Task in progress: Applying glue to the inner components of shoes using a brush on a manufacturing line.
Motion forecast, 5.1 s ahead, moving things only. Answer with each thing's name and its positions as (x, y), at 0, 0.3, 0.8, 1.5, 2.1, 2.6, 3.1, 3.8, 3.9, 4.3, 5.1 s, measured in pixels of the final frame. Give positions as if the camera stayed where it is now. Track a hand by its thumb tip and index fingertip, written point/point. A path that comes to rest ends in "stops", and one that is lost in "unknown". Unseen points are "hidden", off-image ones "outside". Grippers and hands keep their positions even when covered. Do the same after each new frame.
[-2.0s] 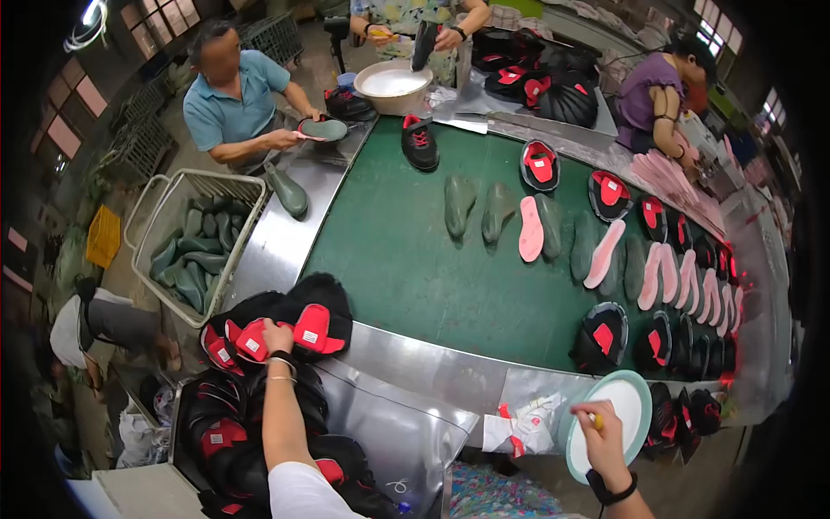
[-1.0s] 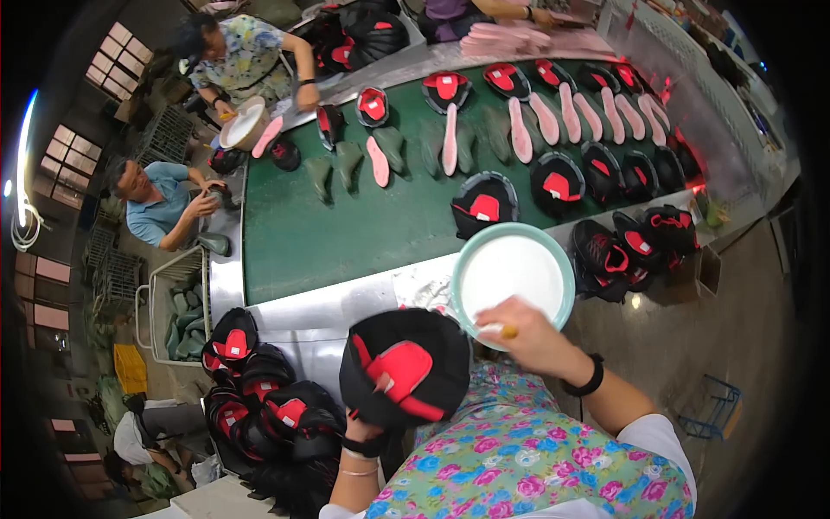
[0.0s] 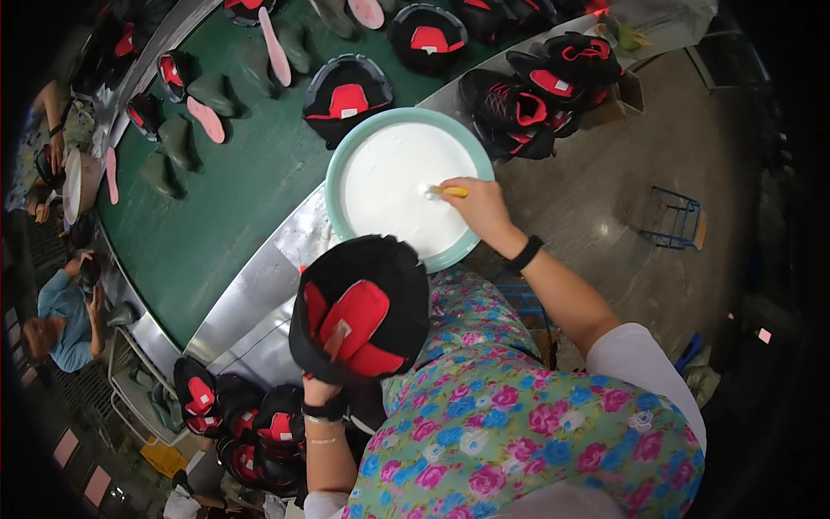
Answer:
yellow-handled glue brush: (446, 192) (414, 219) (446, 258) (431, 228) (353, 266) (467, 189) (451, 226) (271, 315) (261, 315) (244, 320) (302, 393)
black and red shoe upper: (359, 311) (382, 295) (342, 270) (317, 295) (407, 327) (265, 231) (288, 140) (302, 128) stops
black and red shoe upper: (196, 387) (196, 387) (196, 387) (196, 387) (196, 387) (196, 387) (196, 387) (196, 383) (210, 412) (192, 384) (249, 366)
left hand: (344, 351)/(332, 324) (358, 306)/(346, 282) (326, 290)/(316, 270) (295, 313)/(287, 292) (378, 339)/(389, 319) (245, 266)/(257, 242) (296, 185)/(285, 169) (190, 397)/(188, 405) (205, 427)/(195, 433) (193, 402)/(184, 400) (290, 370)/(241, 346)
right hand: (444, 197)/(445, 188) (425, 224)/(422, 209) (441, 253)/(455, 251) (429, 235)/(435, 224) (357, 281)/(356, 265) (475, 177)/(475, 176) (458, 221)/(458, 215) (254, 303)/(257, 300) (248, 313)/(251, 310) (237, 323)/(239, 316) (303, 416)/(283, 395)

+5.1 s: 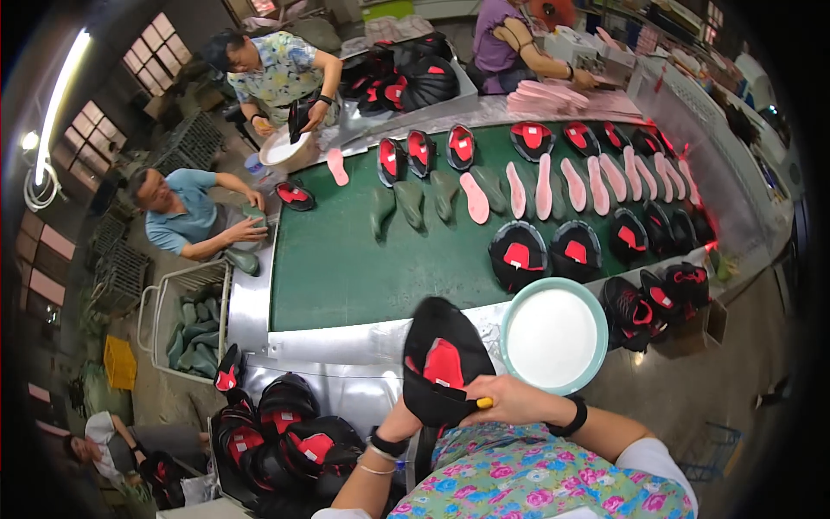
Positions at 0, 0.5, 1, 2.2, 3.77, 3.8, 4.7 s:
yellow-handled glue brush: (482, 404) (590, 350) (589, 347) (569, 349) (538, 355) (538, 352) (458, 315)
black and red shoe upper: (445, 362) (488, 440) (557, 414) (476, 408) (449, 352) (445, 355) (448, 394)
left hand: (448, 397)/(427, 351) (509, 393)/(499, 359) (588, 356)/(596, 323) (440, 419)/(442, 400) (427, 367)/(429, 357) (421, 368)/(423, 358) (430, 372)/(440, 362)
right hand: (466, 424)/(455, 402) (585, 343)/(585, 353) (583, 349)/(583, 345) (567, 350)/(568, 346) (539, 354)/(541, 353) (538, 351)/(540, 350) (460, 321)/(461, 315)

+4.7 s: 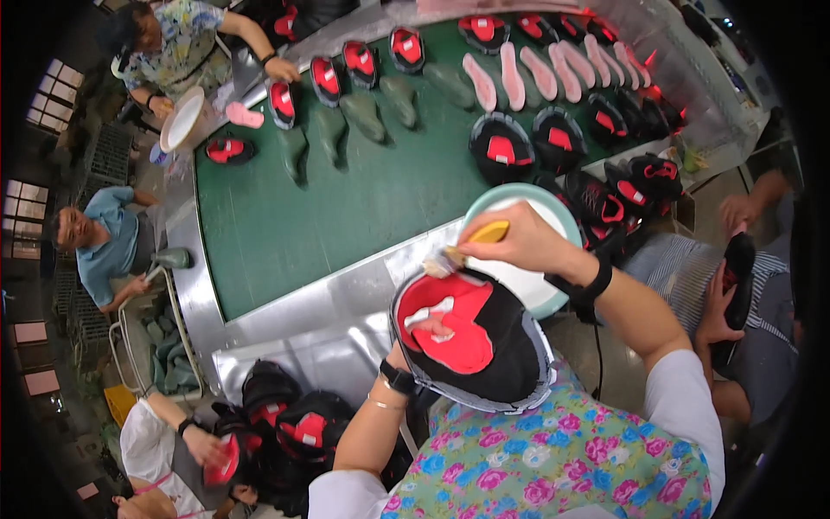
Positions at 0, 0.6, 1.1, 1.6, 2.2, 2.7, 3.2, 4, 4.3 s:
yellow-handled glue brush: (464, 248) (555, 241) (558, 244) (494, 247) (432, 266) (541, 281) (609, 320) (612, 312) (622, 298)
black and red shoe upper: (472, 339) (395, 195) (395, 203) (315, 243) (295, 323) (304, 360) (300, 352) stops
left hand: (441, 317)/(449, 303) (374, 210)/(379, 200) (375, 225)/(378, 215) (307, 271)/(311, 260) (298, 354)/(295, 342) (332, 383)/(329, 386) (521, 262)/(514, 250) (581, 260)/(576, 255) (592, 261)/(580, 252)
right hand: (470, 255)/(466, 246) (565, 229)/(559, 232) (567, 235)/(561, 235) (503, 236)/(498, 239) (435, 254)/(433, 255) (529, 271)/(527, 273) (601, 311)/(596, 303) (606, 306)/(603, 301) (614, 289)/(612, 286)

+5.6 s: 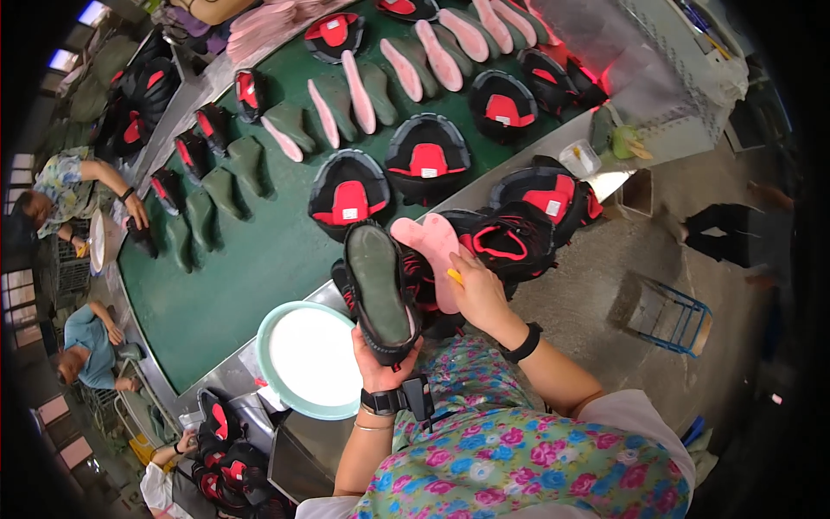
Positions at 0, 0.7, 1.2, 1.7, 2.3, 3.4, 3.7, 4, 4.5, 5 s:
yellow-handled glue brush: (455, 276) (444, 253) (534, 241) (568, 493) (402, 407) (454, 449) (441, 440) (463, 402) (445, 298) (402, 304)
black shoe with red lining: (380, 291) (153, 379) (163, 358) (160, 345) (108, 332) stops
bunch of pink insoles: (434, 254) (398, 269) (467, 236) (535, 430) (325, 384) (151, 288) (159, 286) stops
black shoe on a green last: (418, 275) (418, 275) (418, 275) (418, 275) (418, 275) (418, 275) (418, 275) (418, 275) (404, 298) (374, 293)
left hand: (355, 319)/(388, 307) (154, 399)/(159, 384) (180, 370)/(184, 356) (163, 347)/(168, 337) (207, 349)/(192, 322) (157, 296)/(160, 291) (159, 302)/(169, 305) (169, 304)/(179, 292) (402, 341)/(389, 322) (408, 273)/(353, 278)
right hand: (449, 274)/(454, 252) (438, 269)/(454, 239) (516, 259)/(524, 240) (528, 445)/(556, 430) (375, 418)/(390, 407) (442, 427)/(445, 431) (425, 424)/(435, 423) (443, 394)/(448, 392) (422, 306)/(439, 296) (401, 311)/(411, 302)

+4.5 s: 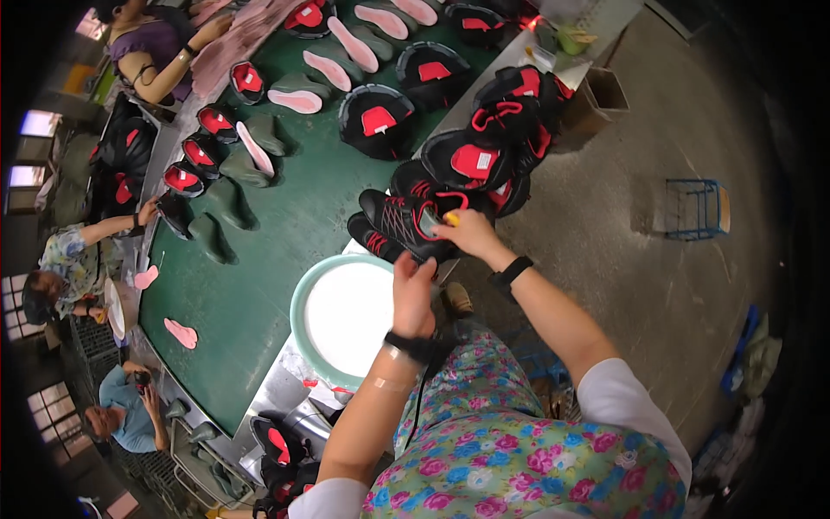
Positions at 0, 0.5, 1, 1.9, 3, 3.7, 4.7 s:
yellow-handled glue brush: (450, 219) (409, 232) (462, 289) (565, 245) (428, 251) (467, 267) (290, 387)
black shoe on a green last: (409, 223) (377, 224) (223, 364) (199, 419) (194, 389) stops
black shoe on a green last: (376, 239) (376, 239) (376, 239) hidden (382, 231) (310, 343) (193, 342)
left hand: (421, 263)/(404, 256) (405, 205)/(357, 235) (225, 396)/(228, 346) (198, 389)/(196, 392) (344, 320)/(349, 304) (307, 315)/(287, 255) (216, 342)/(205, 342)
right hand: (431, 233)/(445, 223) (410, 239)/(417, 228) (429, 288)/(426, 277) (584, 281)/(592, 270) (419, 256)/(429, 238) (444, 298)/(450, 265) (194, 392)/(254, 350)

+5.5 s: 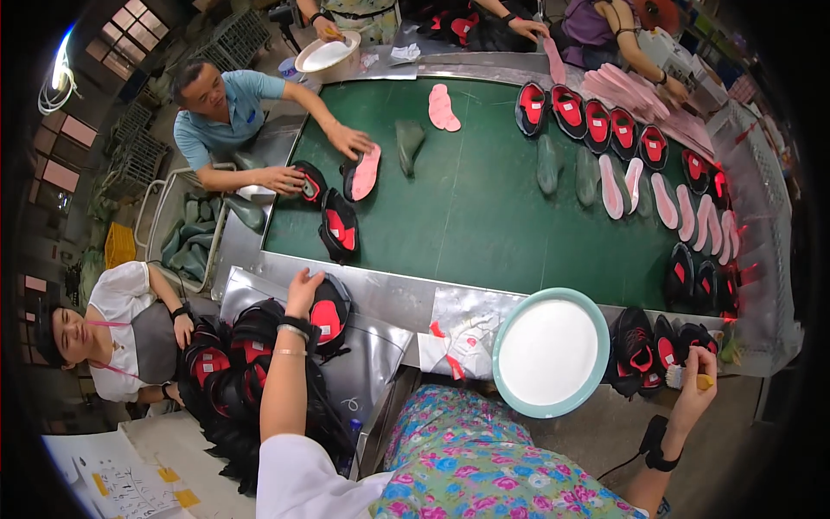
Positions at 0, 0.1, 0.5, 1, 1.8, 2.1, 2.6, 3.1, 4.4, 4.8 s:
yellow-handled glue brush: (691, 379) (689, 390) (645, 405) (540, 400) (562, 442) (616, 401) (587, 371) (576, 368) (579, 370) (558, 364)
black shoe with red lining: (338, 224) (338, 224) (354, 232) (471, 292) (451, 326) (408, 379) (417, 404) (445, 374) (465, 362) (467, 359)
left hand: (321, 271)/(309, 269) (328, 253)/(312, 257) (342, 244)/(329, 238) (451, 344)/(459, 342) (499, 409)/(479, 373) (443, 415)/(448, 402) (455, 430)/(460, 407) (484, 372)/(487, 360) (505, 385)/(509, 365) (486, 372)/(493, 349)
right hand: (694, 357)/(690, 357) (694, 365)/(691, 361) (637, 381)/(635, 370) (497, 398)/(492, 374) (531, 452)/(518, 449) (611, 390)/(610, 379) (587, 371)/(589, 368) (573, 372)/(578, 365) (571, 373)/(577, 365) (553, 365)/(564, 365)

